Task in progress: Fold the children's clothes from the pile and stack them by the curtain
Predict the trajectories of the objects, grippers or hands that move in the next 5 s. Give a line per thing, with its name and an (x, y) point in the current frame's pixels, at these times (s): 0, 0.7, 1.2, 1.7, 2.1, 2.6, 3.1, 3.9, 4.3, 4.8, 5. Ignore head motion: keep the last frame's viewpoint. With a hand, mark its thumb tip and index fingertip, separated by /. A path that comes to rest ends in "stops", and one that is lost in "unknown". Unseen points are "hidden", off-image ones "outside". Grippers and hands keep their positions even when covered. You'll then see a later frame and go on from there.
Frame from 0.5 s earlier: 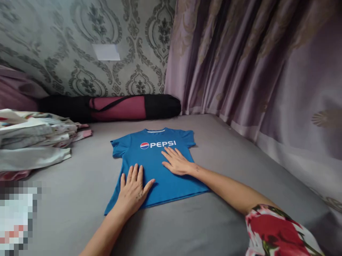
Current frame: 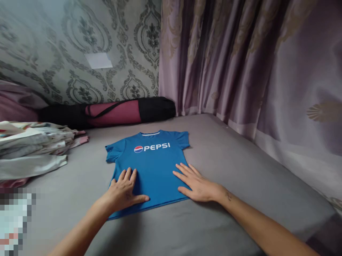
blue Pepsi T-shirt: (151, 169) (154, 169) (147, 166) (155, 167) (153, 170) (149, 169) (145, 169) stops
left hand: (147, 197)/(136, 171) (188, 138)/(185, 139) (185, 135)/(185, 134) (167, 126)/(166, 127) unknown
right hand: (180, 190)/(173, 172) (190, 171)/(188, 165) (187, 185)/(186, 168) (187, 187)/(181, 173) (189, 192)/(178, 192) (185, 173)/(183, 181) (166, 153)/(165, 146) (160, 134)/(163, 130) (167, 134)/(166, 138) (171, 158)/(170, 150) (169, 162)/(169, 152)

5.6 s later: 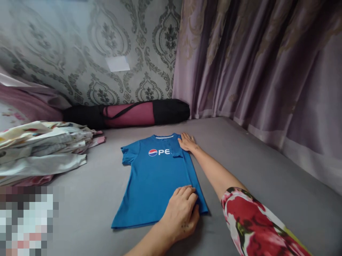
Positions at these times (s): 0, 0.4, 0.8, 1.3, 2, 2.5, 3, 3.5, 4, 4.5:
left hand: (197, 207)/(201, 202) (197, 207)/(200, 201) (199, 208)/(200, 201) (198, 207)/(201, 201) (202, 208)/(200, 191) (201, 210)/(198, 190) (140, 182)/(138, 176) (129, 188)/(126, 189) (127, 191)/(126, 195) (129, 190)/(126, 194)
right hand: (179, 138)/(181, 134) (167, 144)/(169, 141) (173, 143)/(171, 141) (179, 145)/(177, 144) (175, 140)/(176, 135) (173, 143)/(177, 137) (171, 150)/(173, 143) (182, 185)/(182, 167) (156, 165)/(155, 167) (118, 151)/(124, 147)

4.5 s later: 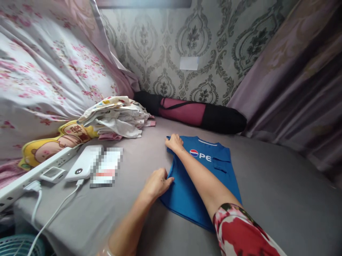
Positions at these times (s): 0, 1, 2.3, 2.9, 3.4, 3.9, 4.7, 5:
blue Pepsi T-shirt: (192, 179) (209, 183) (207, 182) (211, 185) (210, 183) stops
left hand: (172, 178)/(168, 179) (197, 189)/(191, 192) (195, 211)/(196, 195) (188, 211)/(190, 213) (194, 196)/(193, 196) (190, 207)/(196, 189) stops
right hand: (167, 139)/(170, 137) (205, 147)/(204, 146) (193, 137)/(191, 134) (201, 159)/(195, 158) (206, 147)/(203, 147) (205, 143)/(204, 142) (201, 143)/(203, 144) (199, 145)/(197, 142)

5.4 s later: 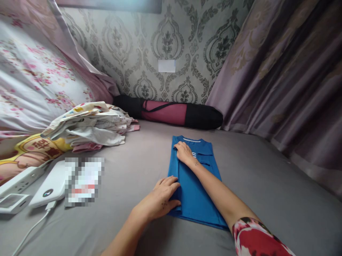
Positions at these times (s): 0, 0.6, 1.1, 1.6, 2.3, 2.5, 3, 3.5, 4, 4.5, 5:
left hand: (178, 204)/(183, 187) (181, 206)/(182, 182) (175, 187)/(178, 180) (162, 173)/(168, 171) (185, 189)/(183, 177) (189, 197)/(182, 178) (187, 176)/(183, 169) (187, 148)/(181, 141) (189, 144)/(182, 138) (188, 144)/(184, 138) (191, 151)/(185, 143)
right hand: (179, 149)/(174, 147) (170, 144)/(171, 138) (171, 141)/(172, 137) (168, 149)/(171, 143) (210, 184)/(209, 169) (208, 191)/(210, 175) (210, 190)/(209, 174) (200, 149)/(206, 144) (198, 146)/(202, 142) (196, 145)/(198, 140) (194, 151)/(196, 144)

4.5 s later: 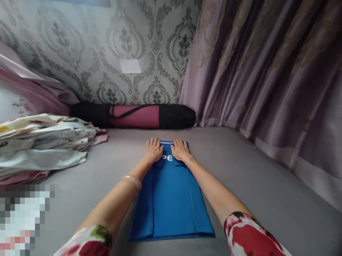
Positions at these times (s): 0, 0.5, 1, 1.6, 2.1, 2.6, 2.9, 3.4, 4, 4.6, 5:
blue Pepsi T-shirt: (169, 183) (169, 183) (169, 183) (169, 183) (170, 182) (170, 182) (169, 181) (169, 171) stops
left hand: (163, 147)/(160, 141) (165, 154)/(160, 147) (160, 172)/(158, 161) (152, 248)/(158, 223) (142, 237)/(151, 229) (132, 234)/(150, 232) (137, 218)/(149, 211) (145, 189)/(142, 194) (142, 188)/(141, 181) (166, 197)/(169, 179) (165, 196)/(164, 180)
right hand: (172, 146)/(174, 141) (169, 154)/(171, 146) (179, 167)/(178, 155) (195, 226)/(193, 219) (208, 235)/(199, 232) (211, 221)/(196, 222) (209, 215)/(199, 216) (199, 187)/(197, 187) (199, 187)/(196, 182) (174, 206)/(166, 185) (170, 207)/(162, 188)

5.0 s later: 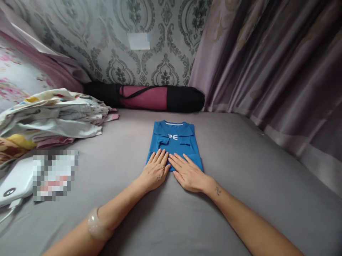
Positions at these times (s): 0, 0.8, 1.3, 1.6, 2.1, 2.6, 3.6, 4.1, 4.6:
blue Pepsi T-shirt: (174, 146) (174, 146) (174, 146) (174, 146) (174, 146) (174, 146) (174, 142) (175, 156) (175, 172)
left hand: (169, 166)/(169, 154) (165, 162)/(162, 149) (163, 160)/(159, 148) (163, 161)/(158, 150) (159, 159)/(153, 149) (170, 172)/(171, 168) (151, 159)/(161, 154) (144, 172)/(158, 171) unknown
right hand: (173, 174)/(168, 159) (180, 167)/(175, 154) (184, 162)/(181, 150) (187, 159)/(187, 147) (190, 156)/(192, 146) (178, 170)/(173, 158) (202, 161)/(187, 152) (209, 178)/(191, 175) (211, 191)/(215, 197)

